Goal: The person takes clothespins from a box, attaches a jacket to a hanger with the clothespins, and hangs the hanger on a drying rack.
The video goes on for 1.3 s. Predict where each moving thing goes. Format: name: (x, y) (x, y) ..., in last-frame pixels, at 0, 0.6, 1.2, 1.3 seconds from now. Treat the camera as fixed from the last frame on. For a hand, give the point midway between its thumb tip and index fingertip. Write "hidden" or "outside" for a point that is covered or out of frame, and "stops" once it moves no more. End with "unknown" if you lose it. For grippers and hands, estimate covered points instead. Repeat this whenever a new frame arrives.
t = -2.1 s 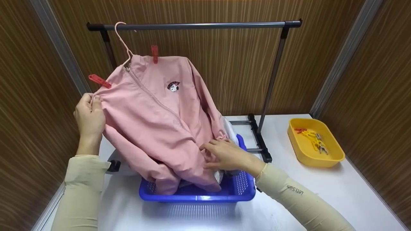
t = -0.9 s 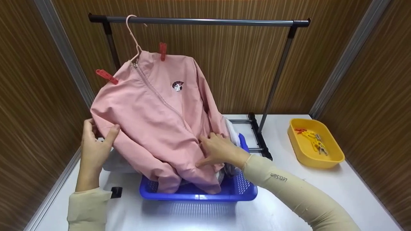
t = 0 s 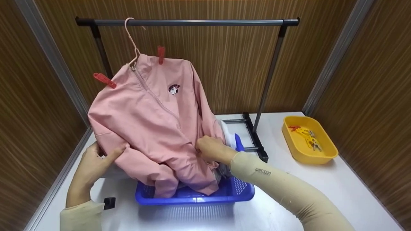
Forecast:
left hand: (125, 144) (123, 141) (121, 135) unknown
right hand: (206, 153) (207, 149) (209, 126) unknown

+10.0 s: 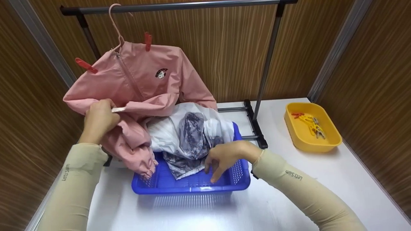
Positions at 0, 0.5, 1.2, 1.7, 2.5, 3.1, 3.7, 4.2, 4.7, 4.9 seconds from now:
pink jacket on pink hanger: (137, 95) (133, 93) (137, 97) (136, 98) (136, 102) (134, 102) (133, 105) stops
left hand: (119, 114) (101, 110) (119, 128) (139, 134) (150, 132) (150, 133) (157, 140) stops
right hand: (213, 177) (229, 185) (232, 185) (232, 186) (210, 157) (184, 114) (180, 110) (182, 110) (187, 109) (188, 111)

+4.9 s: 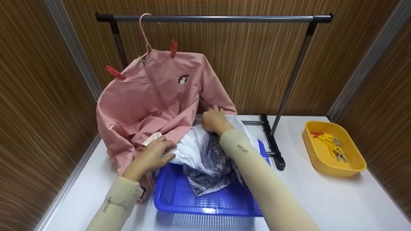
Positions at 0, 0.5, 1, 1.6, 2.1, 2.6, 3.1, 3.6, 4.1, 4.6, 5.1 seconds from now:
pink jacket on pink hanger: (157, 110) (157, 109) (157, 107) (158, 103) (158, 103) (158, 103) (159, 103) (158, 102) (157, 101) (155, 98) (155, 97)
left hand: (179, 150) (178, 150) (174, 135) (165, 121) (162, 120) unknown
right hand: (208, 120) (211, 121) (212, 113) (215, 111) (221, 111) (229, 112) stops

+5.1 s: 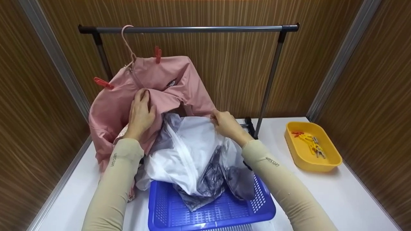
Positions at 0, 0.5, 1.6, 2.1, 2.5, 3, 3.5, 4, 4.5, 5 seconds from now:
pink jacket on pink hanger: (141, 105) (141, 104) (142, 109) (142, 110) stops
left hand: (155, 96) (152, 95) (159, 117) (162, 122) (164, 139) (165, 153) (164, 160) (163, 154) (163, 152) (161, 152)
right hand: (215, 119) (223, 123) (226, 118) stops

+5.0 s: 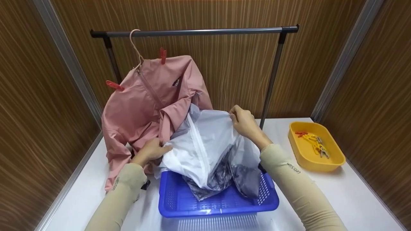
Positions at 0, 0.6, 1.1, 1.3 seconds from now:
left hand: (172, 147) (191, 121) (195, 107) unknown

